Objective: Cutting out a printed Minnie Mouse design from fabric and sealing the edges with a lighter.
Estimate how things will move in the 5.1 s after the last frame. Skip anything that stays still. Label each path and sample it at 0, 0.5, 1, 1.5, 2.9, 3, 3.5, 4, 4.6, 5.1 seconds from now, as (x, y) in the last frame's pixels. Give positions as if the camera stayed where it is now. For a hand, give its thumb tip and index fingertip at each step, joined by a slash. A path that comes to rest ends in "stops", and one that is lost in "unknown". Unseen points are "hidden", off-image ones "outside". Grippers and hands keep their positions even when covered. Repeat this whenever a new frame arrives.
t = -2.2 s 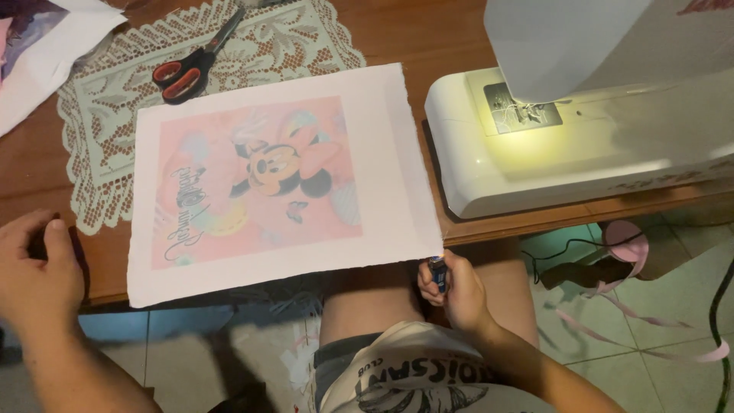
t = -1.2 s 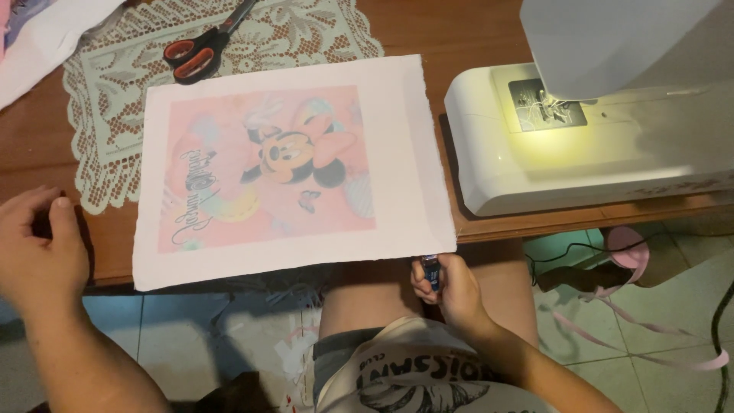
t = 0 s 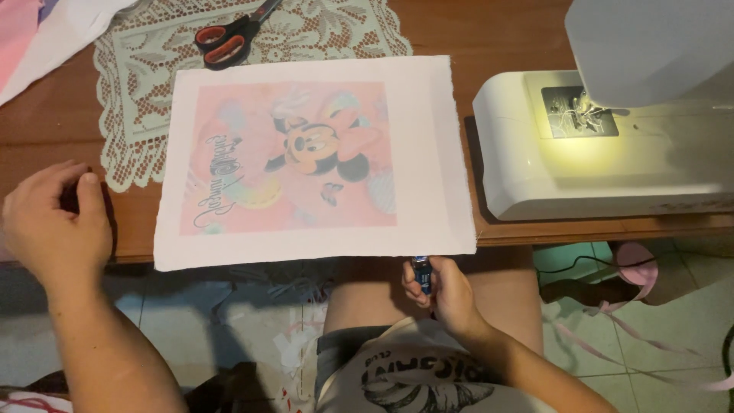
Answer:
dark blue lighter: (422, 274) (412, 274) (405, 275) (397, 274) (370, 271) (367, 272) (360, 268) (350, 268) (340, 267) (327, 267)
left hand: (84, 176)/(85, 171) (87, 178)/(85, 169) (87, 177)/(86, 169) (85, 176)/(86, 169) outside outside outside outside outside outside
right hand: (426, 264)/(411, 284) (418, 261)/(399, 282) (408, 260)/(391, 282) (400, 260)/(383, 281) (373, 255)/(356, 277) (370, 256)/(354, 278) (364, 250)/(346, 273) (355, 251)/(336, 272) (343, 251)/(326, 272) (332, 250)/(313, 271)

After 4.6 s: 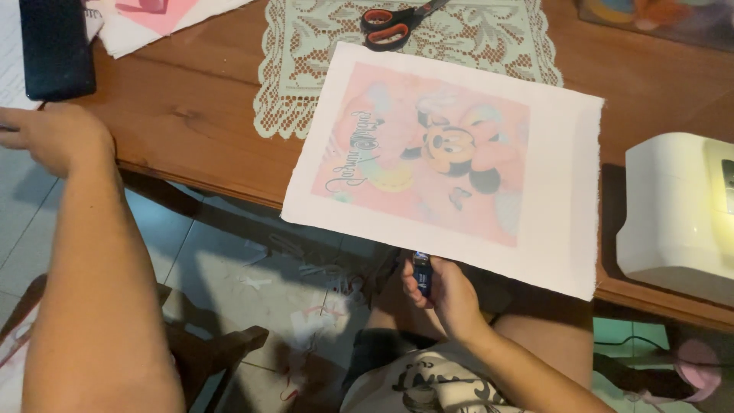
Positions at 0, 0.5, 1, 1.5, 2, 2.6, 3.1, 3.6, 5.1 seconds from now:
dark blue lighter: (422, 273) (411, 269) (400, 266) (391, 263) (379, 260) (366, 254) (353, 251) (343, 248) (321, 242)
left hand: (43, 112)/outside (43, 114)/outside (48, 115)/outside (49, 115)/outside (51, 116)/outside (56, 113)/outside (56, 114)/outside (58, 113)/outside (63, 113)/(4, 113)
right hand: (429, 259)/(407, 273) (420, 254)/(395, 268) (410, 251)/(385, 264) (400, 248)/(376, 259) (388, 244)/(365, 256) (372, 238)/(353, 248) (360, 234)/(340, 243) (351, 231)/(330, 243) (326, 227)/(306, 237)

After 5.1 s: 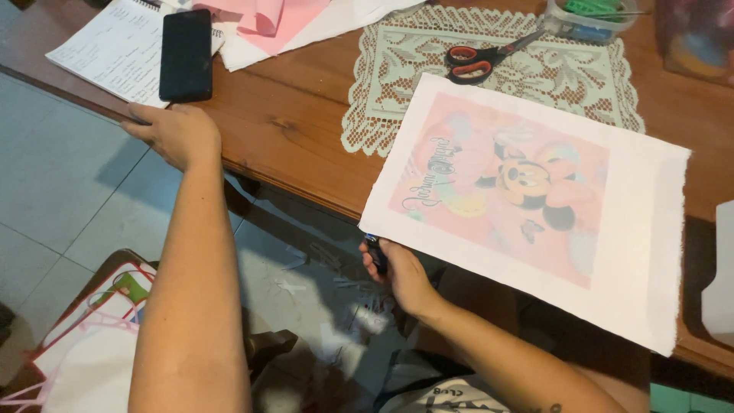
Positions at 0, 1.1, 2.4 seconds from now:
white fabric with Minnie Mouse print: (536, 203) (529, 199) (572, 176)
dark blue lighter: (376, 254) (488, 182) (566, 114)
right hand: (384, 240)/(362, 247) (474, 185)/(505, 177) (532, 147)/(564, 129)

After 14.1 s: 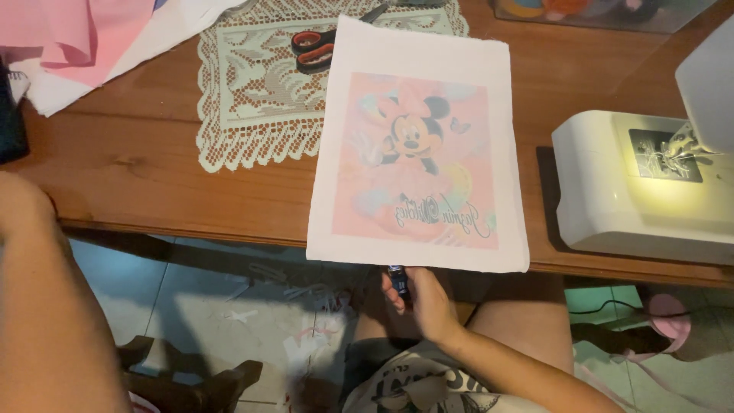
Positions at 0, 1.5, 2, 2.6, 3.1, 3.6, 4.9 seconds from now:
white fabric with Minnie Mouse print: (419, 142) (419, 142) (419, 142) (419, 142) (419, 142) (419, 142) (375, 157)
dark blue lighter: (399, 283) (376, 281) (369, 280) (358, 279) (348, 277) (339, 276) (379, 177)
left hand: (34, 192)/(16, 186) outside outside outside outside outside outside
right hand: (406, 267)/(385, 290) (383, 265)/(361, 287) (375, 263)/(353, 285) (366, 261)/(342, 284) (355, 263)/(332, 283) (347, 261)/(324, 281) (385, 214)/(373, 181)

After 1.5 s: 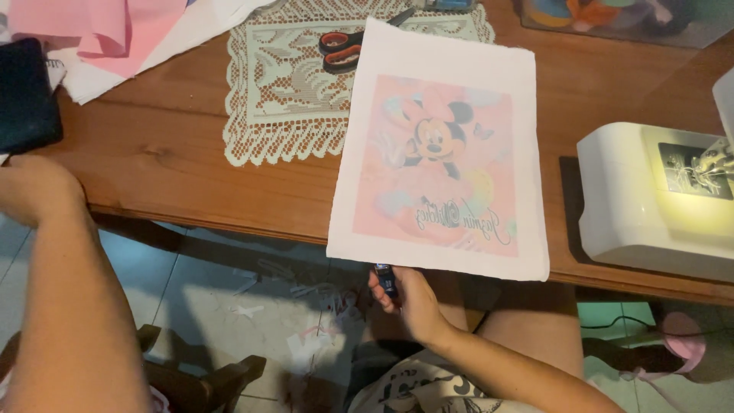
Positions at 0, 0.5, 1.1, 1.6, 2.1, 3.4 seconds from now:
white fabric with Minnie Mouse print: (443, 147) (443, 147) (443, 147) (443, 147) (443, 147) (395, 157)
dark blue lighter: (387, 281) (379, 279) (368, 278) (358, 275) (350, 274) (396, 178)
left hand: (11, 161)/(21, 170) (16, 167)/(16, 169) (12, 167)/outside (13, 171)/outside (14, 172)/outside (20, 167)/outside
right hand: (394, 265)/(371, 286) (386, 262)/(363, 283) (377, 260)/(352, 281) (366, 261)/(342, 280) (358, 259)/(334, 278) (400, 214)/(390, 181)

